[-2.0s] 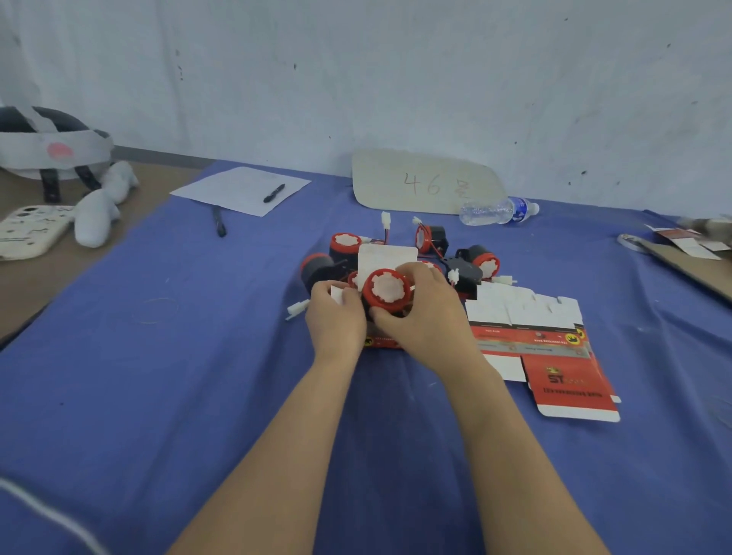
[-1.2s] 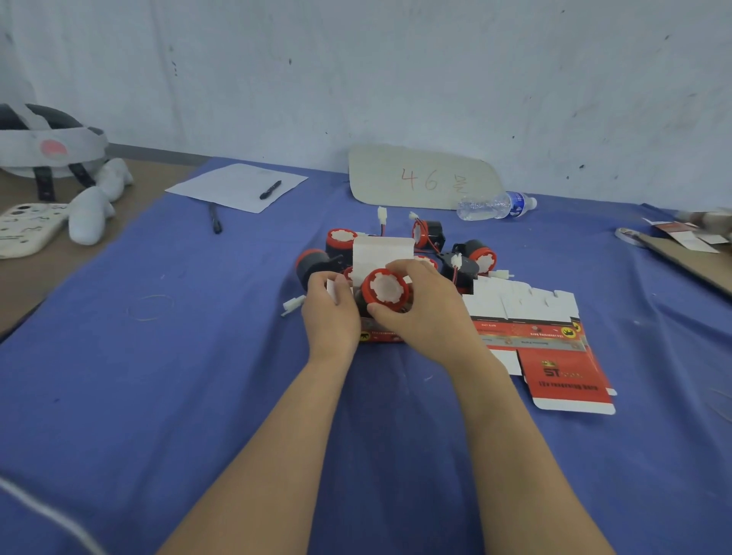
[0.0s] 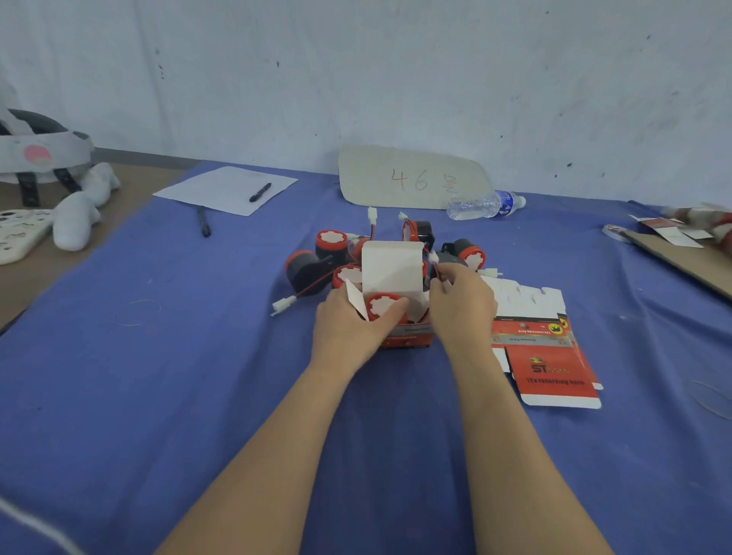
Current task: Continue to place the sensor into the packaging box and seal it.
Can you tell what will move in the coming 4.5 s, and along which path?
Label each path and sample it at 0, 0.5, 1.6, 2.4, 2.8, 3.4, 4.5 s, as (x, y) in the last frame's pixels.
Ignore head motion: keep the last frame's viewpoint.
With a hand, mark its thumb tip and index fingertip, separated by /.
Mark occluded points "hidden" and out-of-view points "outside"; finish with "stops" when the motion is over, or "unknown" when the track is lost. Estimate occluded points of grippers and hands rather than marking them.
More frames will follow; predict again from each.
left hand: (409, 301)/(382, 278) (397, 303)/(371, 279) (389, 304)/(378, 288) (397, 300)/(373, 282) (396, 299)/(369, 280) (393, 300)/(368, 279) (397, 286)/(368, 272)
right hand: (439, 276)/(432, 271) (426, 268)/(412, 260) (380, 290)/(389, 293) (390, 288)/(396, 293) (405, 291)/(404, 291) (409, 303)/(404, 298) (412, 299)/(406, 300)

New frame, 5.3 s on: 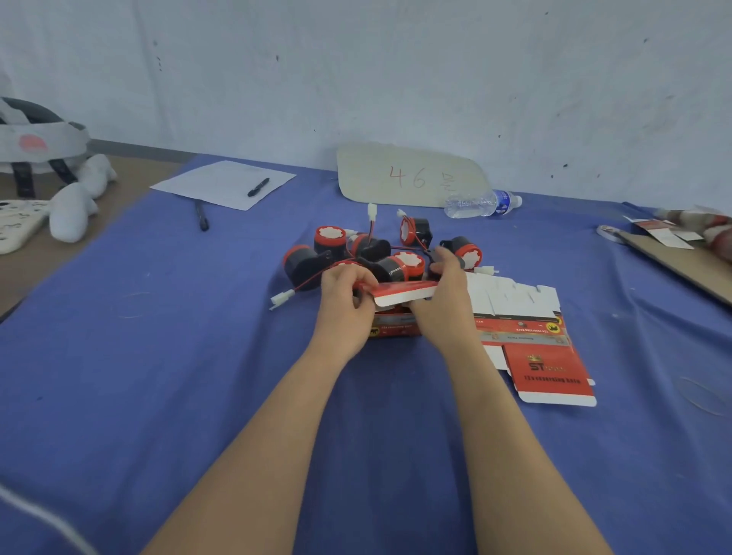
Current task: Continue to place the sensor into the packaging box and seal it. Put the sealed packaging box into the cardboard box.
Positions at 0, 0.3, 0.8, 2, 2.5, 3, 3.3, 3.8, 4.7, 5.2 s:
red and white packaging box: (396, 309) (389, 302) (388, 306) (383, 287) outside hidden hidden hidden hidden hidden
red and white packaging box: (517, 335) (517, 335) (517, 335) (517, 335) (517, 335) (517, 335) (517, 335) (520, 318) (364, 258) (375, 282)
left hand: (362, 291)/(380, 281) (384, 285)/(381, 276) (366, 290)/(377, 278) (361, 279)/(343, 257) outside outside (644, 307)/(612, 288) (485, 296)/(443, 280) (330, 243)/(313, 220) (348, 247)/(367, 247)
right hand: (411, 294)/(425, 252) (389, 297)/(387, 267) (394, 297)/(390, 277) (400, 277)/(394, 259) outside outside (692, 373)/(676, 370) (543, 337)/(557, 316) (407, 245)/(378, 256) (397, 278)/(393, 250)

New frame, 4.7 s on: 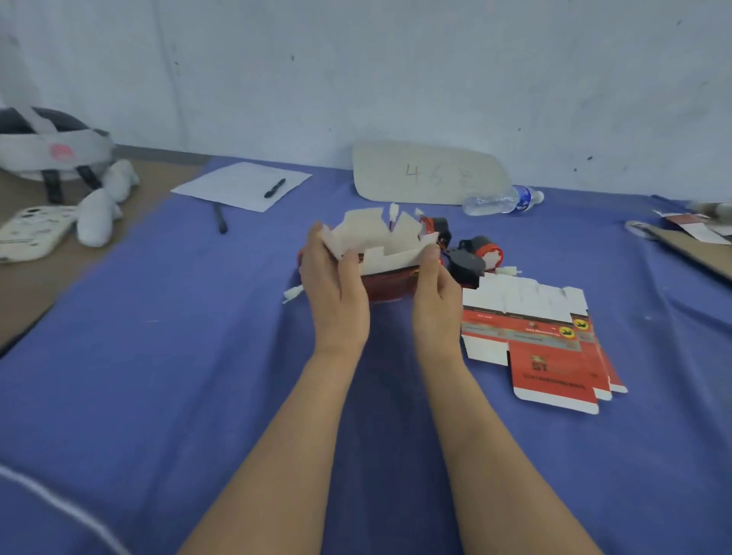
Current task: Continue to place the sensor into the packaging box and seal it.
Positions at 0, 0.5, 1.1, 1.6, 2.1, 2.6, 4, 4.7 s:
red and white packaging box: (383, 261) (395, 285) (396, 284) (401, 282) (398, 291) (402, 285) (395, 267) (398, 266)
left hand: (350, 247)/(332, 223) (368, 251)/(387, 250) (371, 260)/(379, 239) (382, 273)/(375, 241) (371, 276)/(381, 246) (378, 252)/(384, 241) (353, 241)/(373, 247) (390, 255)/(385, 263)
right hand: (428, 247)/(398, 258) (417, 281)/(413, 252) (410, 268)/(400, 245) (419, 276)/(409, 251) (405, 269)/(397, 262) (406, 276)/(400, 257) (417, 252)/(412, 249) (380, 292)/(379, 288)

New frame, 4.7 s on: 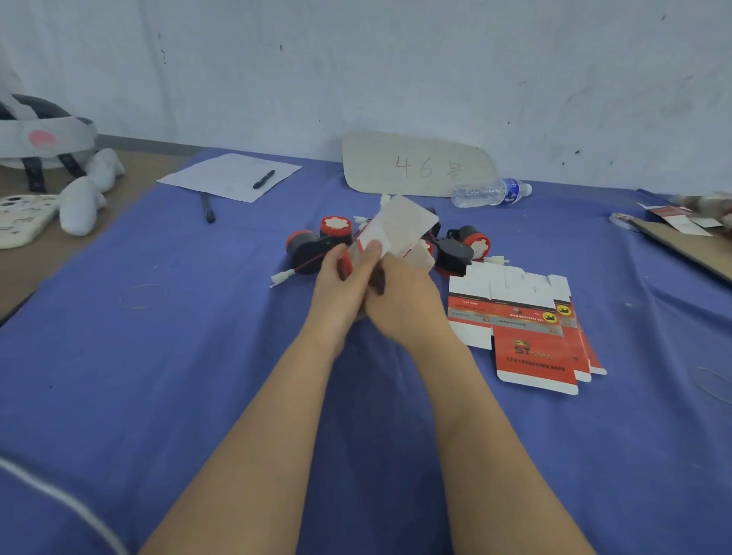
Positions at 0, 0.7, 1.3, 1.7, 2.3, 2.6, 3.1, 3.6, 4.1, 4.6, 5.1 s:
red and white packaging box: (383, 252) (377, 266) (376, 251) (369, 262) (374, 271) (372, 244) (387, 245) (394, 255) (274, 231) (263, 235) (266, 233)
red and black round sensor: hidden hidden hidden hidden hidden hidden hidden hidden (339, 268) (327, 273) (329, 286)
left hand: (375, 240)/(371, 249) (348, 271)/(362, 246) (371, 225)/(372, 225) (345, 217)/(354, 228) (329, 228)/(383, 238) (349, 233)/(338, 206) (371, 230)/(352, 238) (361, 238)/(375, 228) (251, 222)/(242, 224) (244, 242)/(241, 243) (243, 245)/(238, 242)
right hand: (365, 277)/(365, 274) (403, 239)/(386, 257) (386, 254)/(373, 270) (419, 238)/(403, 249) (401, 251)/(397, 275) (387, 239)/(379, 254) (433, 246)/(437, 243) (431, 252)/(412, 248) (411, 261)/(407, 243) (319, 289)/(329, 250) (308, 309)/(316, 265)

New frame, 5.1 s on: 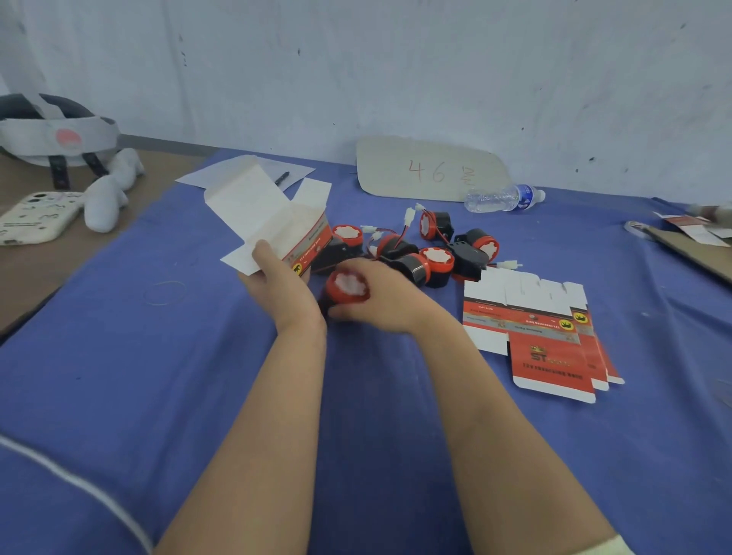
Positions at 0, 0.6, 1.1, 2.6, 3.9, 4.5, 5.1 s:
red and white packaging box: (286, 235) (378, 263) (385, 258) (396, 268) (392, 260) (392, 257) (398, 260)
red and black round sensor: (347, 288) (397, 245) (375, 256) (374, 274) (380, 269) (377, 265) (386, 267)
left hand: (263, 246)/(258, 243) (361, 253)/(381, 250) (385, 244)/(385, 240) (392, 277)/(354, 246) (387, 273)/(355, 230) (388, 266)/(350, 237) (397, 270)/(358, 232)
right hand: (326, 310)/(333, 267) (364, 254)/(402, 207) (367, 273)/(390, 251) (442, 246)/(448, 244) (453, 260)/(449, 255) (422, 258)/(422, 265) (435, 259)/(435, 249)

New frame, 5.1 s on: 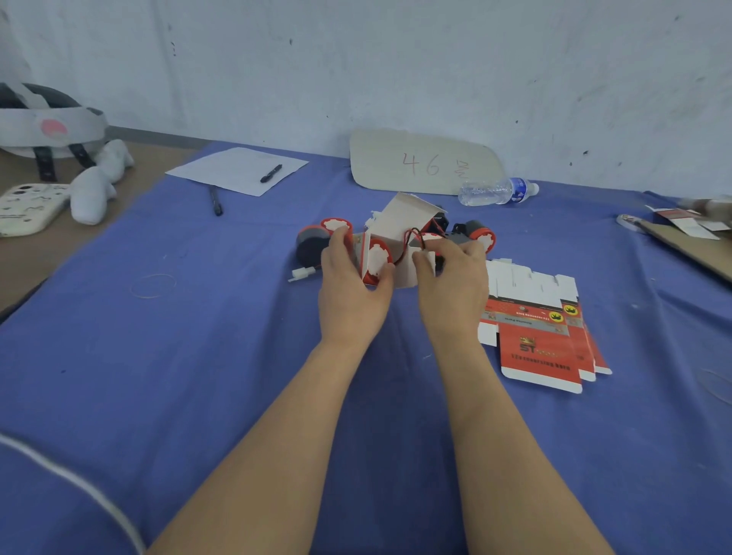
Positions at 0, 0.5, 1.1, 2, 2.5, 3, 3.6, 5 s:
red and white packaging box: (389, 252) (387, 251) (388, 251) (407, 247) (414, 252) (377, 248) (388, 254) (427, 264)
red and black round sensor: (377, 259) (371, 258) (373, 256) (394, 253) (398, 252) (364, 250) (381, 261) (418, 275)
left hand: (388, 262)/(349, 224) (388, 259)/(346, 228) (392, 257)/(359, 233) (410, 257)/(379, 225) (408, 259)/(381, 228) (376, 248)/(361, 212) (415, 265)/(375, 237) (412, 245)/(414, 220)
right hand: (426, 250)/(426, 240) (408, 236)/(403, 247) (406, 246)/(406, 242) (425, 248)/(412, 238) (415, 247)/(450, 249) (430, 225)/(398, 241) (419, 241)/(409, 239) (421, 255)/(429, 247)

